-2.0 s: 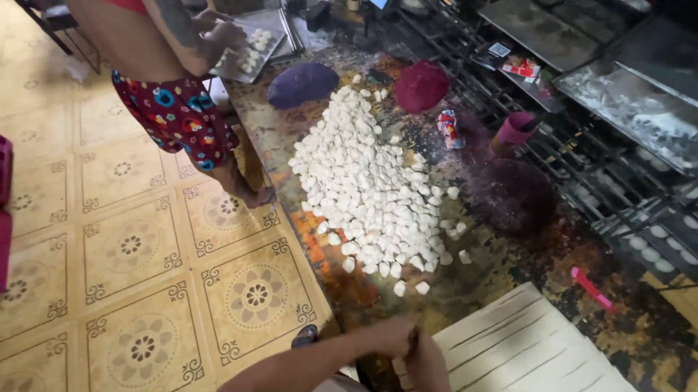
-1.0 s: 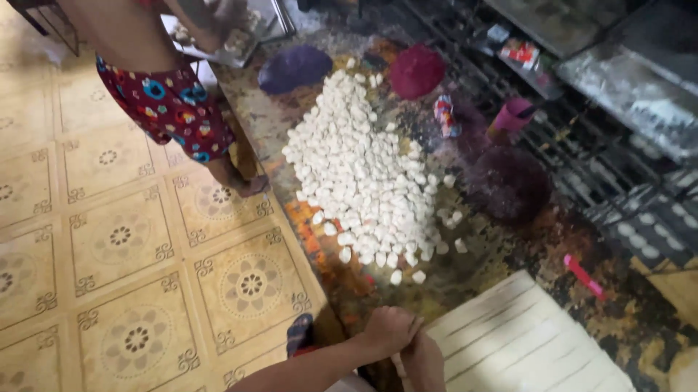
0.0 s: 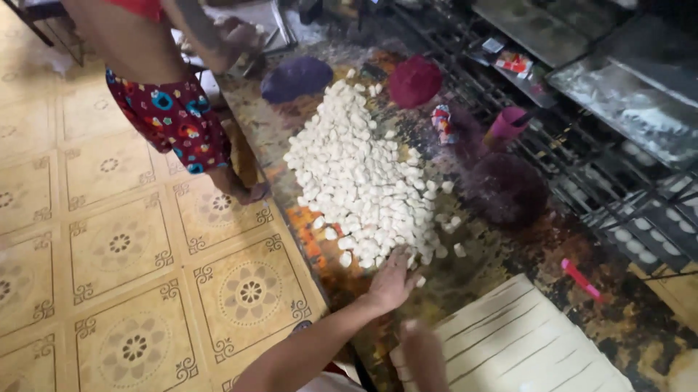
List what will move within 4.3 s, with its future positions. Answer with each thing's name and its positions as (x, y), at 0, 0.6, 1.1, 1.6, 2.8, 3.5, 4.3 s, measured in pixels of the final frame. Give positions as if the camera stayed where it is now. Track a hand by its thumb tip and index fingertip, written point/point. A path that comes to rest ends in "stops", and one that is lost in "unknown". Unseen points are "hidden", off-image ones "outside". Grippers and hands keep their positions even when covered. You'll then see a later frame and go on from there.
long dough strip: (409, 328) (401, 354) hidden hidden (397, 356) (396, 363) (397, 354)
left hand: (420, 271)/(409, 250) (417, 296)/(402, 313) (413, 321)/(398, 334) (418, 311)/(422, 259) (415, 317)/(395, 331) (416, 324)/(400, 334) (404, 336)/(402, 328)
right hand: (406, 332)/(407, 331) (400, 335)/(406, 322) (391, 346)/(405, 334) (410, 320)/(434, 294) (402, 339)/(403, 350) (407, 345)/(407, 338) (404, 344)/(407, 311)

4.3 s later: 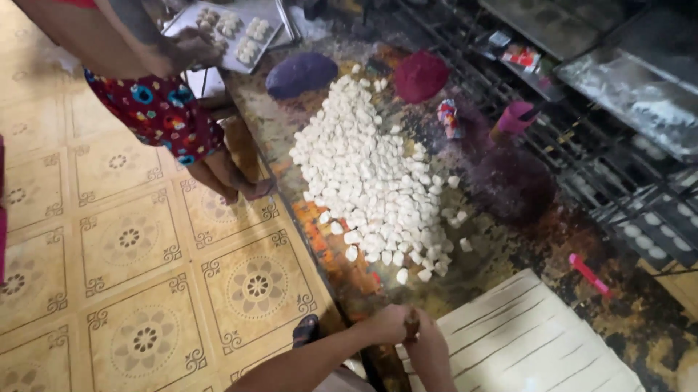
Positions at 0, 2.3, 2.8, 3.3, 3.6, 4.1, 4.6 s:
long dough strip: (404, 351) hidden (397, 352) hidden hidden hidden (400, 367)
left hand: (411, 333)/(409, 324) (415, 287)/(414, 254) (413, 313)/(401, 325) (403, 339)/(398, 348) (414, 316)/(397, 336) (397, 335)/(392, 342) (406, 311)/(400, 321)

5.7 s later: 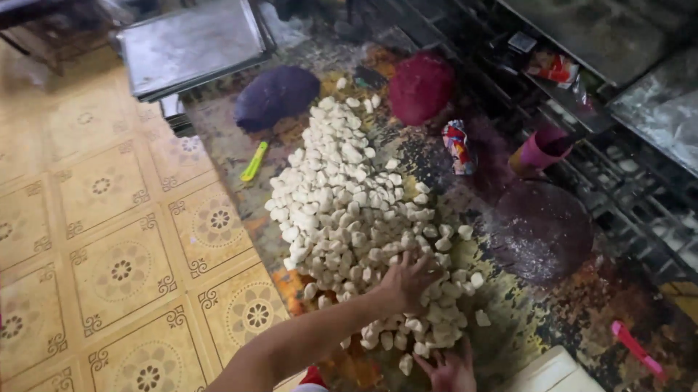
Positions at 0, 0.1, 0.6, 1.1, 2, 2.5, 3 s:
pile of small dough pieces: (360, 229) (361, 227) (367, 220) (365, 216) (398, 249) stops
long dough strip: (531, 368) (531, 368) (531, 368) (500, 383) outside hidden hidden
left hand: (430, 316)/(445, 273) (431, 306)/(446, 268) (436, 242)/(443, 218) (449, 270)/(461, 260) unknown
right hand: (460, 336)/(453, 331) (434, 332)/(449, 322) (441, 260)/(454, 241) (489, 386)/(487, 383) outside outside outside

